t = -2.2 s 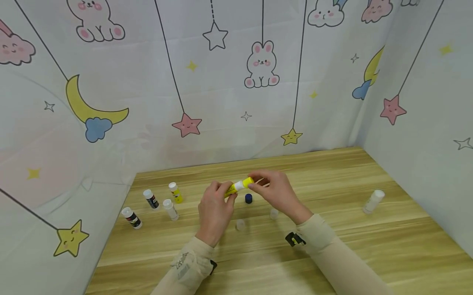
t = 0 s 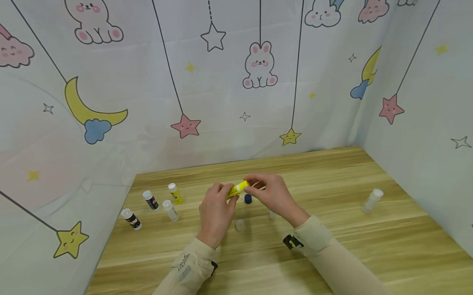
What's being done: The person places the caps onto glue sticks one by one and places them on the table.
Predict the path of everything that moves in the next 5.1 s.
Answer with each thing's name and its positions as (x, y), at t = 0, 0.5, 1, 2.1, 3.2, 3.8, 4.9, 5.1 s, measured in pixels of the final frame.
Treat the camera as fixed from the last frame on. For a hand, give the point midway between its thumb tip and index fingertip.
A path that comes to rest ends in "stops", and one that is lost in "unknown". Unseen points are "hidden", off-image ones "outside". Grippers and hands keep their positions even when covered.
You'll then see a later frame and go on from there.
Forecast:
large yellow glue stick: (234, 191) (236, 192) (238, 194) (239, 195) (265, 194) (278, 196) (305, 200) (310, 200)
large yellow cap: (244, 185) (243, 187) (246, 188) (249, 188) (275, 188) (287, 188) (315, 191) (320, 191)
left hand: (233, 192) (234, 193) (236, 196) (231, 193) (192, 192) (177, 196) (172, 199) (172, 198)
right hand: (240, 184) (239, 186) (241, 189) (245, 188) (268, 186) (281, 188) (308, 190) (313, 190)

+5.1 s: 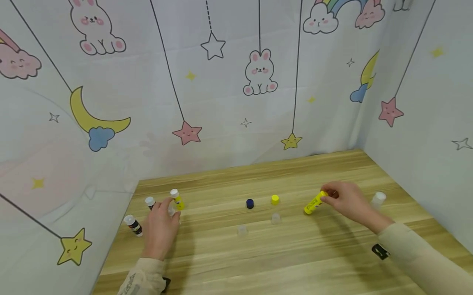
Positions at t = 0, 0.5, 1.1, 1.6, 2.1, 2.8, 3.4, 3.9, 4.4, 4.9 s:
large yellow glue stick: (313, 204) (328, 200) (335, 199) (339, 200) (346, 201) (354, 203) stops
large yellow cap: (322, 195) (336, 193) (343, 191) (347, 192) (355, 194) (362, 195) stops
white glue stick: (172, 211) (172, 213) (172, 213) (173, 213) (174, 211) (176, 207) (179, 208) (180, 208) (186, 206) (192, 206)
left hand: (174, 204) (172, 204) (170, 208) (172, 212) (173, 210) (175, 207) (177, 207) (179, 206) (186, 207) (191, 206)
right hand: (316, 194) (328, 192) (335, 191) (339, 192) (346, 194) (352, 196) (351, 195) (349, 189) (339, 186) (318, 184)

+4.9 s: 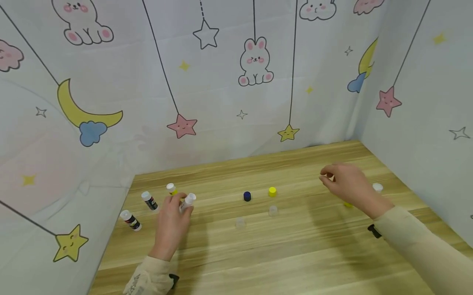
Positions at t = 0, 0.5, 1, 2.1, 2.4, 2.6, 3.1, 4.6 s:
white glue stick: (188, 202) (195, 197) (199, 193) (208, 191) (210, 191) (211, 192) (213, 193) (224, 194)
clear plastic cap: (273, 211) (273, 211) (273, 211) (273, 211) (272, 208) (273, 208) (274, 201) (265, 190)
left hand: (187, 201) (194, 198) (199, 193) (207, 192) (209, 193) (210, 193) (212, 193) (223, 194)
right hand: (315, 177) (295, 180) (278, 187) (267, 205) (264, 207) (265, 208) (266, 201) (258, 189)

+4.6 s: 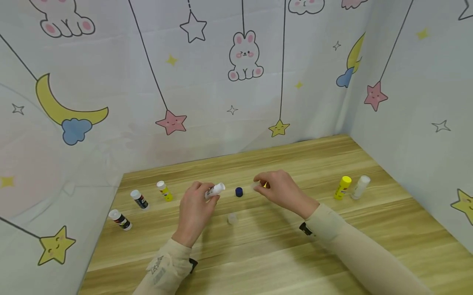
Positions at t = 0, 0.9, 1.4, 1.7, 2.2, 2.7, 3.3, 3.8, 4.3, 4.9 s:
white glue stick: (215, 191) (222, 192) (226, 193) (229, 194) (230, 194) stops
clear plastic cap: (256, 186) (250, 184) (244, 186) (242, 187) (240, 188) (240, 188) (239, 190) stops
left hand: (214, 191) (221, 193) (224, 195) (225, 195) (226, 196) (227, 196) (227, 197) (228, 198) stops
right hand: (249, 185) (243, 182) (239, 183) (237, 185) (236, 185) (235, 186) (234, 188) stops

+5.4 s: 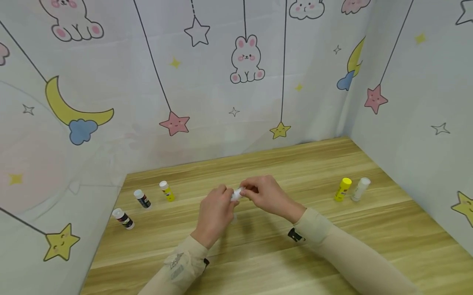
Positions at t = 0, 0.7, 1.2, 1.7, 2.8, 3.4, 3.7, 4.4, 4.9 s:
white glue stick: (236, 195) (236, 194) (237, 194) (249, 195) (280, 196) (291, 194) (296, 193) (306, 192) (312, 191)
clear plastic cap: (241, 192) (242, 190) (246, 187) (260, 187) (289, 187) (300, 184) (304, 184) (312, 182) (318, 181)
left hand: (231, 199) (234, 197) (233, 194) (218, 189) (177, 181) (171, 178) (168, 177) (164, 179) (164, 183)
right hand: (235, 191) (235, 189) (242, 186) (253, 186) (282, 186) (292, 184) (296, 183) (303, 181) (308, 181)

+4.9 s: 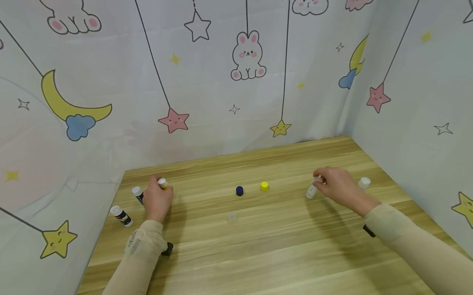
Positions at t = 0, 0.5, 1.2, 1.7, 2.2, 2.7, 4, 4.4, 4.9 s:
white glue stick: (313, 190) (319, 192) (325, 193) stops
clear plastic cap: (319, 180) (325, 181) (331, 182) stops
small yellow glue stick: (165, 185) (165, 186) (165, 186) (164, 185) (168, 182) (173, 179) (180, 177) stops
left hand: (163, 181) (164, 186) (165, 188) (166, 186) (169, 183) (174, 181) (183, 178) stops
right hand: (308, 180) (315, 180) (320, 182) (318, 180) (313, 172) (295, 169) (261, 181) (258, 185) (258, 186)

